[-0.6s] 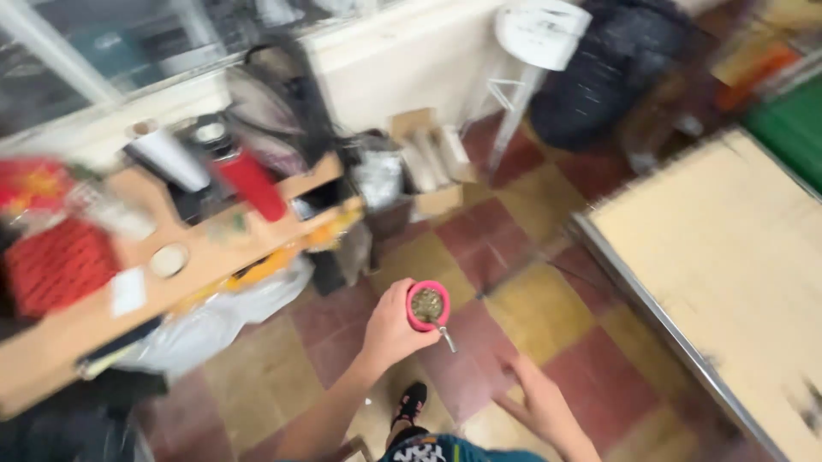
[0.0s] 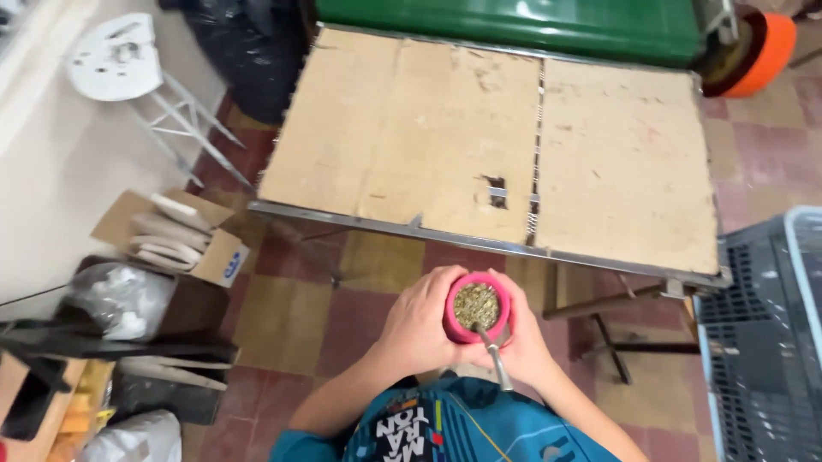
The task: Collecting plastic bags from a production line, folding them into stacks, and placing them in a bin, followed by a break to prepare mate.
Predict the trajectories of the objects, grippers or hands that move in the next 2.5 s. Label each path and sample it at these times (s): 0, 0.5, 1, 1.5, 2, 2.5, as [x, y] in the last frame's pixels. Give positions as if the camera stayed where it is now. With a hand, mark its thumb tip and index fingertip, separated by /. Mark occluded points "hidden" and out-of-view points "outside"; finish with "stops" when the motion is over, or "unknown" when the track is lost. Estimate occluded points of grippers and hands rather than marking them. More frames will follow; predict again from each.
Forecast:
pink mate cup with metal straw: [477, 307] [552, 210] [531, 158] [582, 145] [647, 160] [685, 165]
left hand: [491, 349]/[467, 273] [437, 210]/[444, 178] [428, 219]/[424, 202] [439, 222]/[432, 212] [444, 217]/[429, 219] [454, 207]/[439, 202]
right hand: [467, 359]/[492, 274] [515, 248]/[592, 175] [485, 195]/[579, 119] [540, 185]/[627, 105] [605, 198]/[692, 125] [643, 188]/[721, 145]

